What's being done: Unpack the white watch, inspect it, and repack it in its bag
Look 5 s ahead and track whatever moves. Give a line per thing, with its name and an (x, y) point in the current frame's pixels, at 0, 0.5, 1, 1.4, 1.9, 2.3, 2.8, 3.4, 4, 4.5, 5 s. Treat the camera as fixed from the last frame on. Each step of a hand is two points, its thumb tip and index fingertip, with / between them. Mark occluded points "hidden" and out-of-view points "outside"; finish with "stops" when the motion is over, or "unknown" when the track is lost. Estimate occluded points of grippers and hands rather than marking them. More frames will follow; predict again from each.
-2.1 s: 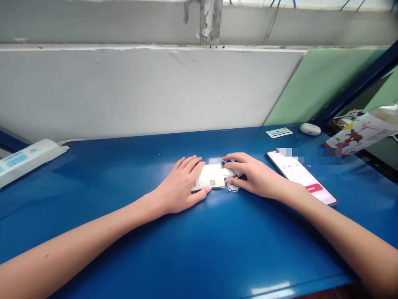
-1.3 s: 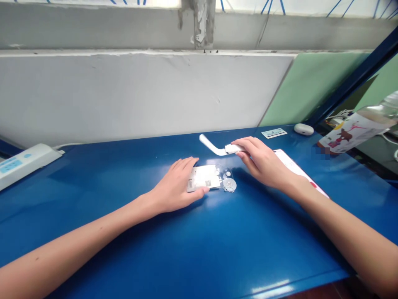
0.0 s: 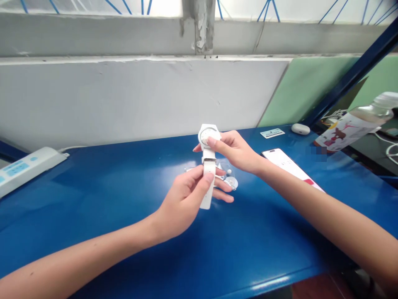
white wristwatch: (208, 158) (207, 165) (208, 168) (205, 165) (206, 166) (210, 169) (206, 167) (209, 167) (208, 166) (219, 148) (215, 152)
left hand: (218, 171)/(225, 176) (217, 174)/(224, 183) (221, 177)/(228, 191) (219, 174)/(224, 186) (215, 175)/(223, 185) (225, 182)/(227, 180) (217, 174)/(227, 183) (225, 184)/(231, 187) (221, 182)/(228, 183) (194, 153)/(227, 169) (215, 167)/(222, 165)
right hand: (205, 138)/(199, 157) (209, 134)/(189, 148) (200, 145)/(185, 155) (204, 139)/(186, 148) (208, 137)/(187, 147) (204, 136)/(200, 147) (200, 148)/(187, 152) (202, 146)/(185, 150) (209, 134)/(187, 146) (216, 128)/(212, 136) (212, 125)/(206, 135)

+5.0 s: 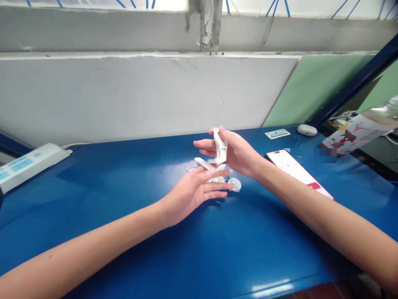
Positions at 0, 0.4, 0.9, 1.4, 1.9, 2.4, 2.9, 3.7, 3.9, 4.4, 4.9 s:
white wristwatch: (220, 153) (209, 165) (211, 163) (213, 163) (216, 164) (209, 158) (221, 168) (234, 167) (230, 170) stops
left hand: (220, 168)/(227, 166) (223, 176)/(225, 180) (222, 174)/(227, 177) (224, 176)/(229, 185) (220, 176)/(231, 184) (205, 169)/(212, 161) (217, 185)/(214, 159) (212, 183)/(210, 166) (212, 184)/(210, 167) stops
right hand: (218, 124)/(211, 135) (205, 150)/(198, 155) (205, 145)/(197, 150) (220, 122)/(192, 143) (216, 124)/(192, 144) (220, 149)/(208, 148) (240, 171)/(227, 165) (248, 169)/(238, 167) (242, 175)/(233, 170) (235, 181)/(226, 170) (235, 176)/(232, 171)

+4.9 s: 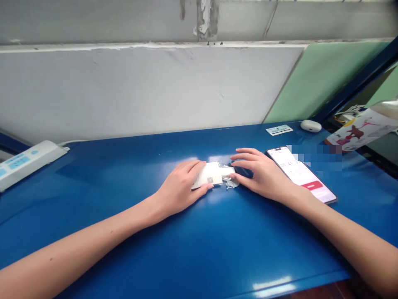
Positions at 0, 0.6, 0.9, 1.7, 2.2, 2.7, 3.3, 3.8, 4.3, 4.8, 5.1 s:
white wristwatch: (226, 171) hidden hidden hidden hidden hidden hidden hidden (228, 163) (222, 180) (219, 182)
clear plastic bag with white card and round tag: (210, 174) (209, 175) (210, 175) (209, 176) (210, 177) (210, 177) (209, 177) (215, 180) (222, 167) (221, 188) (220, 187)
left hand: (211, 184)/(209, 166) (210, 185)/(208, 168) (211, 189)/(209, 166) (210, 190)/(209, 166) (210, 191)/(208, 167) (210, 190)/(209, 167) (210, 189)/(210, 167) (212, 192)/(216, 169) (209, 187)/(208, 161) (213, 210)/(216, 159) (217, 211)/(211, 167)
right hand: (232, 174)/(230, 169) (228, 190)/(219, 179) (228, 184)/(219, 174) (226, 181)/(223, 170) (226, 185)/(216, 176) (227, 186)/(214, 179) (223, 185)/(211, 179) (229, 175)/(218, 170) (244, 160)/(241, 160) (231, 166)/(223, 161) (231, 176)/(222, 167)

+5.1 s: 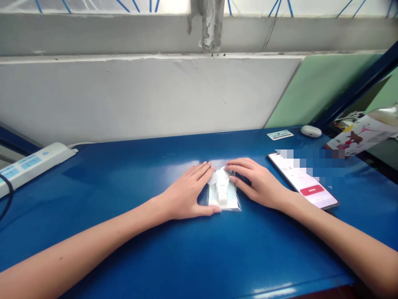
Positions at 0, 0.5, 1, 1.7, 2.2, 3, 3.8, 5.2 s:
white wristwatch: (222, 184) (220, 180) (220, 179) (220, 179) (220, 179) (220, 179) (221, 182) (220, 176)
clear plastic bag with white card and round tag: (223, 189) (221, 183) (221, 182) (221, 182) (221, 182) (221, 182) (220, 184) (220, 179)
left hand: (220, 213)/(214, 169) (218, 204)/(211, 166) (217, 204)/(212, 166) (217, 204)/(213, 164) (218, 204)/(213, 164) (218, 205)/(213, 165) (210, 194)/(214, 167) (215, 195)/(208, 167)
right hand: (234, 178)/(225, 170) (231, 198)/(223, 165) (231, 201)/(224, 163) (232, 200)/(223, 163) (232, 199)/(223, 162) (233, 201)/(224, 161) (235, 181)/(229, 164) (239, 188)/(231, 165)

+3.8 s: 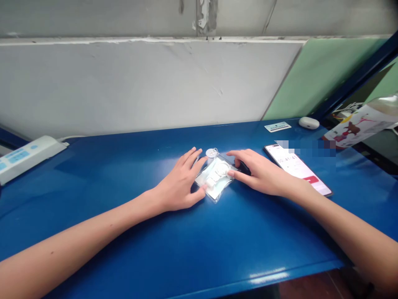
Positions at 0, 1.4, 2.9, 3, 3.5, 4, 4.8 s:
right hand: (230, 173)/(225, 157) (233, 181)/(226, 157) (235, 188)/(226, 156) (234, 187)/(227, 156) (233, 189)/(226, 156) (233, 187)/(226, 156) (228, 183)/(223, 155)

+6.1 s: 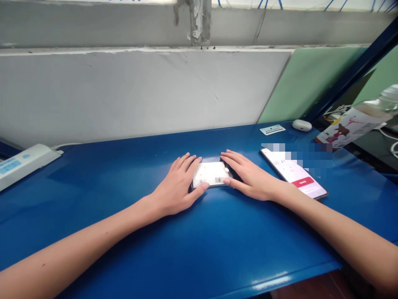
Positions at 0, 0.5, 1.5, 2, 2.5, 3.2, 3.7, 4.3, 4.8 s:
white wristwatch: hidden hidden hidden hidden hidden (223, 172) (225, 169) (226, 174) (231, 156)
right hand: (224, 182)/(219, 158) (221, 180)/(216, 158) (230, 168)/(216, 162) (230, 172)/(221, 168) (225, 183)/(219, 174) (226, 178)/(221, 171) (233, 173)/(227, 170) (226, 183)/(218, 171) (237, 160)/(231, 158)

